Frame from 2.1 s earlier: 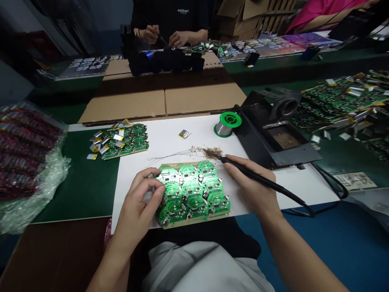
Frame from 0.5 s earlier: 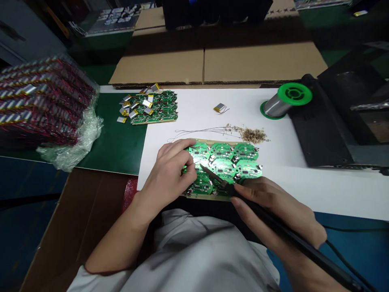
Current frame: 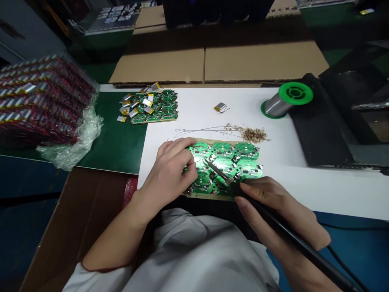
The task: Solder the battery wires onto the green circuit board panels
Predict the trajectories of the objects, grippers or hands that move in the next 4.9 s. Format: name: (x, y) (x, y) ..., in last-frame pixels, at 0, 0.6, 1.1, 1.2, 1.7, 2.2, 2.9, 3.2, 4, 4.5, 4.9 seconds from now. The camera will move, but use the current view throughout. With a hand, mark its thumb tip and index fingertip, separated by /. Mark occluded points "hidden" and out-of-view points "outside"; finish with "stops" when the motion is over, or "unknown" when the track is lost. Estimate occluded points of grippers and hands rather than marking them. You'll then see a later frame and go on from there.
black soldering iron: (281, 227) (283, 224) (288, 217) (288, 218) (281, 218) (270, 229) (282, 204) (289, 199) (385, 217) (313, 213) (296, 216)
small silver battery with wires: (221, 107) (221, 107) (221, 107) (221, 107) (221, 107) (221, 107) (221, 107) (221, 107) (216, 104) (207, 165) (202, 177)
left hand: (190, 161)/(194, 170) (192, 160)/(195, 169) (192, 157)/(195, 161) (192, 159)/(195, 166) (193, 160)/(198, 167) (191, 159)/(194, 168) (194, 161)/(196, 169) (191, 140)/(194, 148) (214, 105)/(215, 108) (205, 162)/(208, 167) (209, 182)/(211, 189)
right hand: (237, 196)/(236, 185) (241, 195)/(241, 185) (248, 191)/(250, 181) (248, 191)/(249, 180) (236, 191)/(235, 184) (230, 197)/(228, 190) (254, 190)/(249, 180) (263, 189)/(262, 180) (323, 189)/(349, 175) (236, 169)/(253, 165) (229, 179)/(243, 178)

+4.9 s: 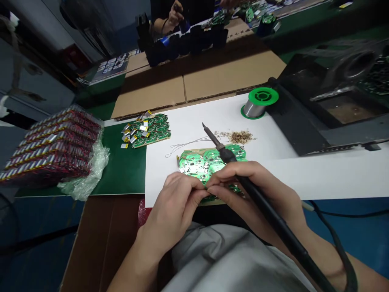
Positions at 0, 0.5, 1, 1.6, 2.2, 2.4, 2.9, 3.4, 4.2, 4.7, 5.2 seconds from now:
black soldering iron: (263, 204) (258, 207) (262, 210) (262, 207) (252, 213) (249, 214) (254, 209) (305, 151) (303, 155) (315, 163) (294, 222)
small silver battery with wires: (191, 186) (190, 198) (186, 204) (188, 201) (183, 200) (182, 202) (178, 194) (175, 188) (176, 186) hidden hidden
left hand: (201, 190)/(203, 195) (203, 196)/(206, 201) (210, 204)/(207, 209) (204, 201)/(210, 201) (199, 196)/(204, 197) (196, 196)/(202, 195) (196, 195)/(203, 195) (187, 180)/(191, 183) (189, 177)/(192, 181) (192, 184)/(196, 188) (191, 189)/(195, 194)
right hand: (213, 183)/(218, 181) (211, 191)/(215, 188) (217, 200)/(217, 198) (215, 194)/(217, 189) (213, 195)/(216, 195) (210, 193)/(211, 192) (216, 194)/(217, 193) (264, 138)/(262, 129) (257, 143)/(253, 137) (276, 150)/(279, 140) (252, 207)/(250, 200)

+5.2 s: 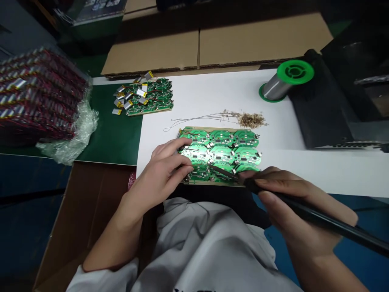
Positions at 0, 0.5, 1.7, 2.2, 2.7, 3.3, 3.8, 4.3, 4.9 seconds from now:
black soldering iron: (301, 210) (289, 212) (287, 212) (291, 209) (294, 206) (291, 206) (283, 210) (278, 217) (294, 215)
left hand: (189, 166)/(192, 171) (188, 167)/(190, 173) (187, 166)/(190, 174) (188, 167)/(190, 174) (190, 163)/(194, 163) (191, 167)/(195, 173) (191, 168)/(193, 176) stops
right hand: (252, 190)/(255, 183) (242, 193)/(243, 186) (245, 194)/(244, 186) unknown

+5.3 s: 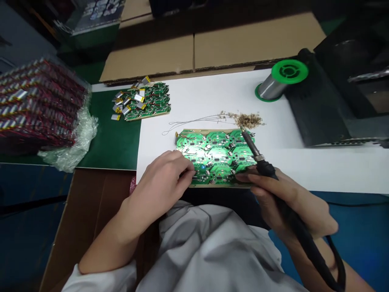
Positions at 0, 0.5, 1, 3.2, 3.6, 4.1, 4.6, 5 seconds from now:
black soldering iron: (287, 211) (281, 180) (319, 167) outside outside stops
left hand: (188, 169)/(190, 177) (172, 157)/(183, 161) (149, 115)/(147, 101) unknown
right hand: (245, 185)/(237, 172) (253, 178)/(241, 166) (290, 152)/(278, 149) outside (370, 69)/outside (369, 96)/outside (197, 17)/outside (4, 120)/(37, 115)

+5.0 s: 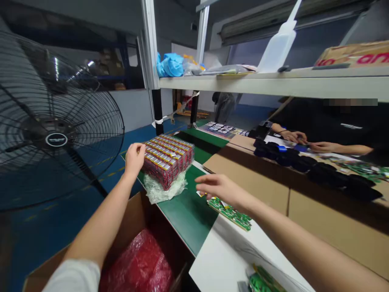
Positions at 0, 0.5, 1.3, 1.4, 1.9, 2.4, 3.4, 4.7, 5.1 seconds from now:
clear plastic battery tray: (165, 150) (165, 149) (167, 154) (169, 154) (173, 158) (178, 163) (309, 199) (339, 203) (350, 207)
batch of silver and yellow batteries: (165, 150) (165, 149) (167, 154) (169, 154) (173, 158) (178, 163) (313, 200) (314, 265) (313, 271)
left hand: (145, 145)/(145, 148) (150, 139)/(146, 138) (146, 149)/(143, 151) (147, 148)/(145, 151) (155, 146)/(154, 148) unknown
right hand: (192, 185)/(195, 183) (175, 152)/(173, 155) (187, 152)/(184, 156) (189, 150)/(187, 153) (194, 149)/(192, 152) (205, 153)/(203, 153) outside outside outside

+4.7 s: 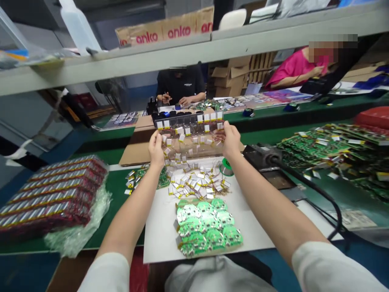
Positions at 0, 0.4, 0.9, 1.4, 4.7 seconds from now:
clear plastic battery tray: (191, 138) (193, 138) (191, 142) (220, 101) hidden
left hand: (159, 131)/(161, 130) (159, 131)/(165, 133) (161, 146)/(165, 146) (165, 173)/(164, 168) unknown
right hand: (223, 122)/(219, 126) (229, 119)/(221, 128) (218, 134)/(216, 139) (236, 124)/(240, 133) (196, 197)/(190, 184)

